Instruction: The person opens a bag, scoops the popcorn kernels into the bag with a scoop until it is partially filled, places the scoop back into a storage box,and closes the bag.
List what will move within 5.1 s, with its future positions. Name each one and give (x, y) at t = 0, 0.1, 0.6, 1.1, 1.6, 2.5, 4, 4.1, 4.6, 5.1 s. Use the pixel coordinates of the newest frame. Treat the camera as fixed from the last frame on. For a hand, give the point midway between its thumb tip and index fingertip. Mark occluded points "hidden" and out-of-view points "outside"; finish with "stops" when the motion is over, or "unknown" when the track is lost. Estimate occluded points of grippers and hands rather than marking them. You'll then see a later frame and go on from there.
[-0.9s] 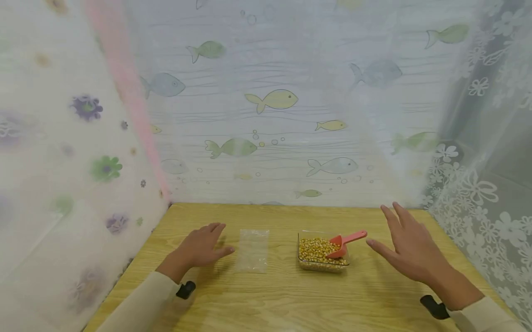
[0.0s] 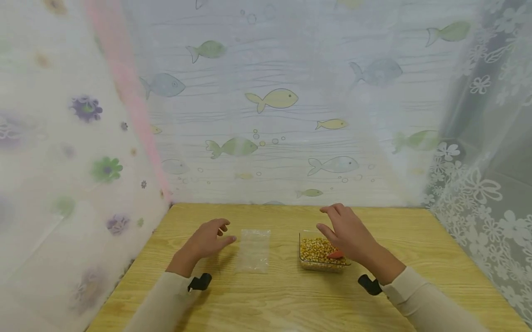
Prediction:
left hand: (231, 229) (232, 230) (236, 228) (235, 225) (237, 230) (241, 236) (240, 233) (240, 232) (237, 223) (239, 219)
right hand: (316, 219) (312, 219) (295, 220) (281, 222) (274, 226) (267, 239) (267, 235) (266, 232) (265, 225) (266, 225)

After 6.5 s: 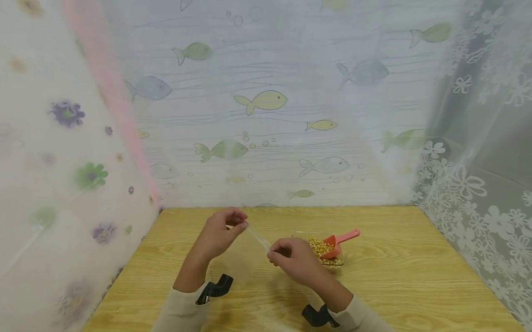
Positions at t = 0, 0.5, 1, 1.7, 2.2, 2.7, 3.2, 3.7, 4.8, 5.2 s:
clear plastic zip bag: (247, 254) (252, 256) (255, 259) (256, 265) (259, 268) stops
left hand: (246, 223) (251, 228) (258, 237) (262, 246) (267, 254) (268, 256) (268, 255) (268, 256) (266, 260) (267, 261)

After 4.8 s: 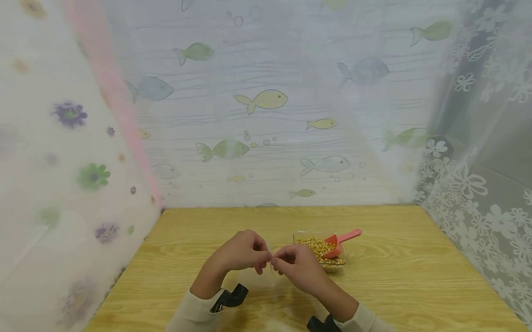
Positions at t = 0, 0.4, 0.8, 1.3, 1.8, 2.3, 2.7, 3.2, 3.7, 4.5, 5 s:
left hand: (267, 259) (268, 260) (268, 260) (264, 259) (263, 258) (260, 255) (260, 254) (257, 250) (261, 251) (260, 259) (259, 256)
right hand: (269, 261) (272, 262) (272, 262) (278, 257) (275, 259) (275, 259) (279, 259) (280, 260) (280, 260) (280, 259) (282, 252)

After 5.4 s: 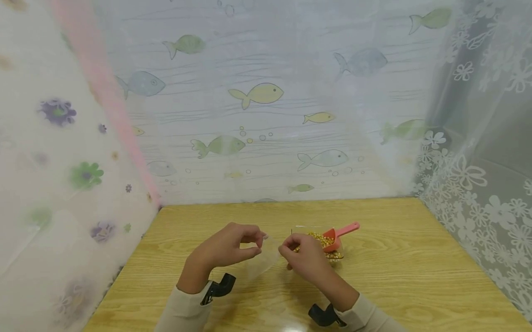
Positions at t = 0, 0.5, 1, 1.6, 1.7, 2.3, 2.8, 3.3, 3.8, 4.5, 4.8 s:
clear plastic zip bag: (261, 259) (260, 256) (257, 252) (254, 249) stops
left hand: (257, 250) (258, 248) (256, 246) (254, 243) (254, 242) (254, 240) stops
right hand: (278, 249) (278, 248) (305, 224) (336, 205) (341, 203) (349, 221) (348, 226) (348, 228) (345, 221) (348, 216) (350, 220)

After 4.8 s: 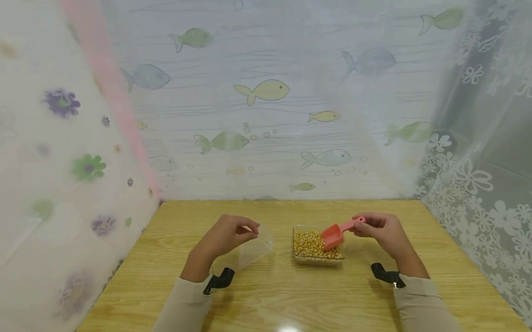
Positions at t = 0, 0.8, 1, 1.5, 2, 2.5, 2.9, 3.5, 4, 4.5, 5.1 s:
pink plastic scoop: (336, 234) (336, 237) (337, 236) (338, 231) (336, 235) (335, 235) (331, 238) (322, 237) (322, 231) (308, 228) (294, 228)
scoopful of yellow popcorn kernels: hidden hidden hidden hidden hidden hidden hidden (310, 240) (313, 232) (305, 230) (289, 232)
right hand: (353, 221) (351, 230) (354, 229) (358, 226) (356, 231) (354, 233) (344, 239) (338, 237) (338, 233) (329, 228) (312, 228)

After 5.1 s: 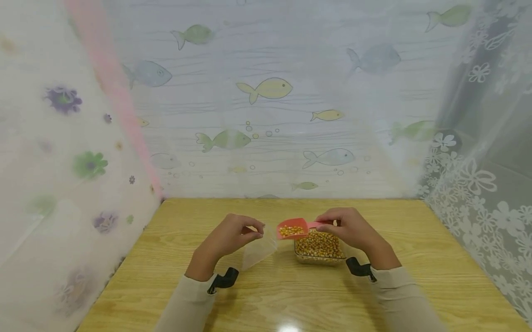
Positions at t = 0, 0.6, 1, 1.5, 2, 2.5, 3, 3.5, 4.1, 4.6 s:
pink plastic scoop: (297, 228) (284, 231) (280, 232) (278, 234) (276, 233) (276, 233) (275, 231) (281, 230) (295, 227) (314, 232)
scoopful of yellow popcorn kernels: (290, 231) (280, 235) (276, 236) (274, 238) (267, 243) (247, 259) stops
right hand: (313, 227) (300, 228) (295, 229) (291, 230) (287, 229) (287, 228) (285, 227) (294, 226) (312, 226) (332, 231)

